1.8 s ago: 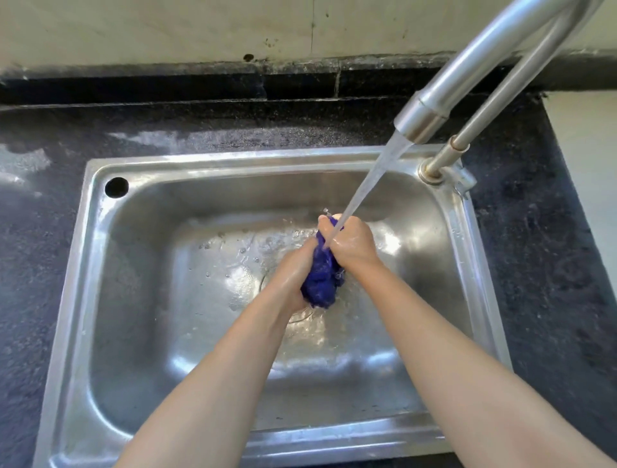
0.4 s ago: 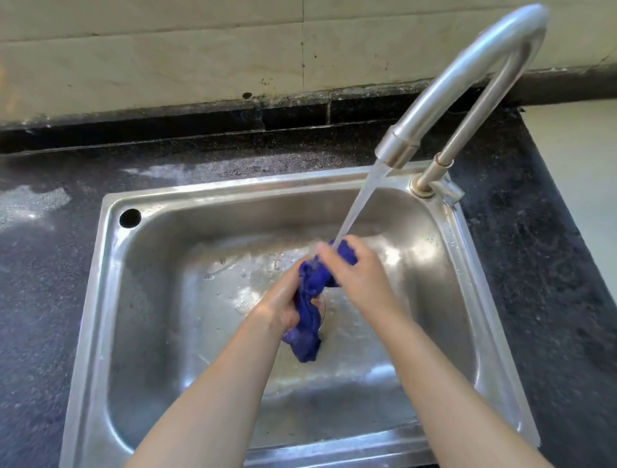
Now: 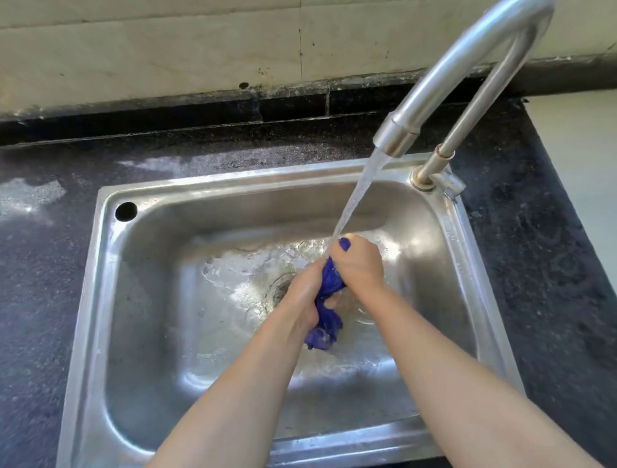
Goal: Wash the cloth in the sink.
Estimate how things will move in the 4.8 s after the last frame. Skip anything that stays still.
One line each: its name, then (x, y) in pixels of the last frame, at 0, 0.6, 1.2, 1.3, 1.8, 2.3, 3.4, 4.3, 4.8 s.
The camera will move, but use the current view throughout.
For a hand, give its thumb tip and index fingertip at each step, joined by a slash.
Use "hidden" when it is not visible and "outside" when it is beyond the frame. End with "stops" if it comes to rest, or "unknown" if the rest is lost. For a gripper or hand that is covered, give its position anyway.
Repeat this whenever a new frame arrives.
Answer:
blue cloth: (328, 294) (323, 280) (315, 269) (310, 269) (325, 255) (329, 287) (338, 283) (324, 286) (299, 290)
left hand: (333, 264)/(335, 274) (315, 231)/(333, 250) (302, 253)/(317, 254) (310, 256)/(308, 239) (332, 234)/(336, 251) (338, 244)/(344, 260) (345, 261)/(352, 266) (329, 245)/(349, 262) unknown
right hand: (338, 243)/(346, 257) (344, 239)/(348, 246) (338, 239)/(345, 227) (296, 270)/(297, 259) (310, 241)/(316, 259) (343, 248)/(343, 243) (348, 235)/(353, 254) (335, 241)/(319, 247) (280, 286)/(263, 284)

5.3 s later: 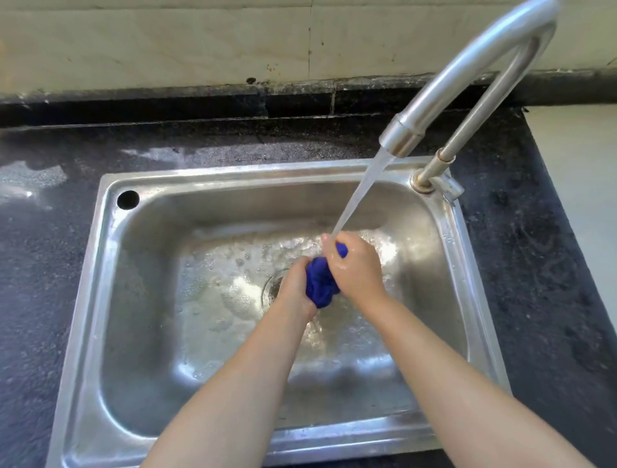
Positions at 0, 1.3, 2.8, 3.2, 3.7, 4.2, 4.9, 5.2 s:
blue cloth: (323, 278) (326, 261) (337, 244) (326, 271) (321, 270) (330, 275) (344, 273) (334, 276)
right hand: (326, 237)/(334, 258) (285, 272)/(298, 288) (361, 245)/(349, 246) (306, 254)/(322, 238) (323, 272)/(325, 256) (428, 229)/(428, 230) (459, 204)/(490, 167) (363, 239)/(368, 240)

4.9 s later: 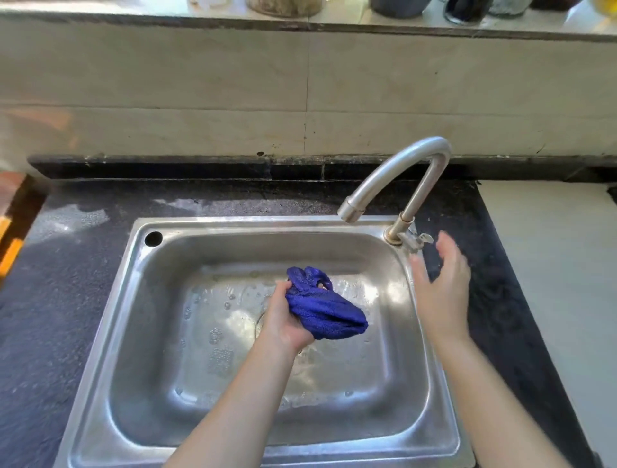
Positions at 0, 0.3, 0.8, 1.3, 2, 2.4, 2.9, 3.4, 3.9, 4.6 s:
blue cloth: (323, 307) (314, 310) (311, 316) (311, 320) (308, 323) (298, 320) (313, 316) (323, 350) (304, 321) (292, 288)
left hand: (310, 282)/(319, 284) (299, 303)/(309, 295) (302, 283)/(293, 306) (304, 293)/(306, 311) (314, 328)/(311, 326) (296, 345)/(296, 335) (300, 333)/(304, 321) (306, 317)/(312, 308) (303, 356)/(310, 282) (275, 303)/(272, 305)
right hand: (411, 255)/(434, 228) (337, 279)/(340, 280) (314, 290)/(309, 288) (306, 300)/(308, 300) (313, 293)/(304, 285) (306, 306)/(299, 285) (316, 315)/(313, 308) (296, 346)/(308, 344) (308, 328)/(307, 328) (292, 293)/(295, 292)

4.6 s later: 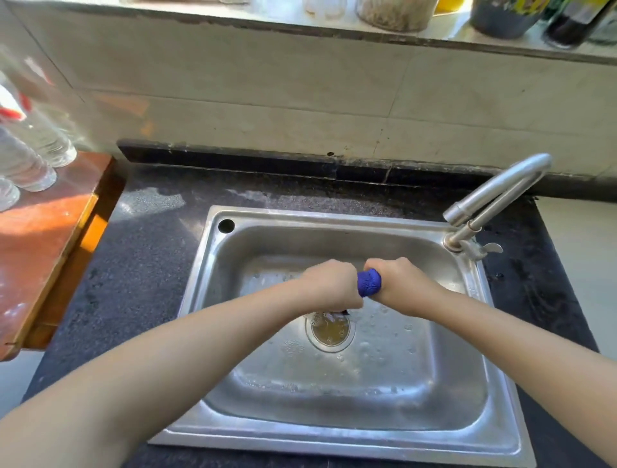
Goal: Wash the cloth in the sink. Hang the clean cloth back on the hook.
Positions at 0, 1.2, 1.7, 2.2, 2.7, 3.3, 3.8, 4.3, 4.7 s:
blue cloth: (367, 283) (295, 322) outside hidden hidden hidden hidden hidden hidden
left hand: (352, 295)/(349, 296) (268, 303)/(272, 305) outside unknown
right hand: (366, 287)/(370, 287) (296, 346)/(295, 297) outside unknown

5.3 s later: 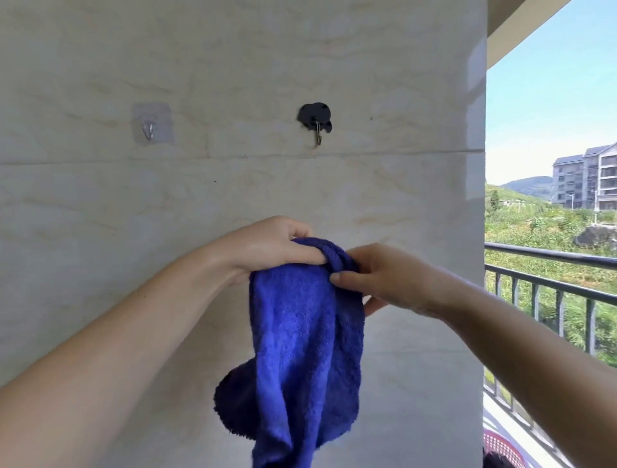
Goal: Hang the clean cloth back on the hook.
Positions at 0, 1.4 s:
blue cloth: (302, 347) (333, 246)
left hand: (330, 263)/(322, 261) (301, 173)/(281, 195)
right hand: (328, 276)/(320, 282) (345, 177)/(360, 199)

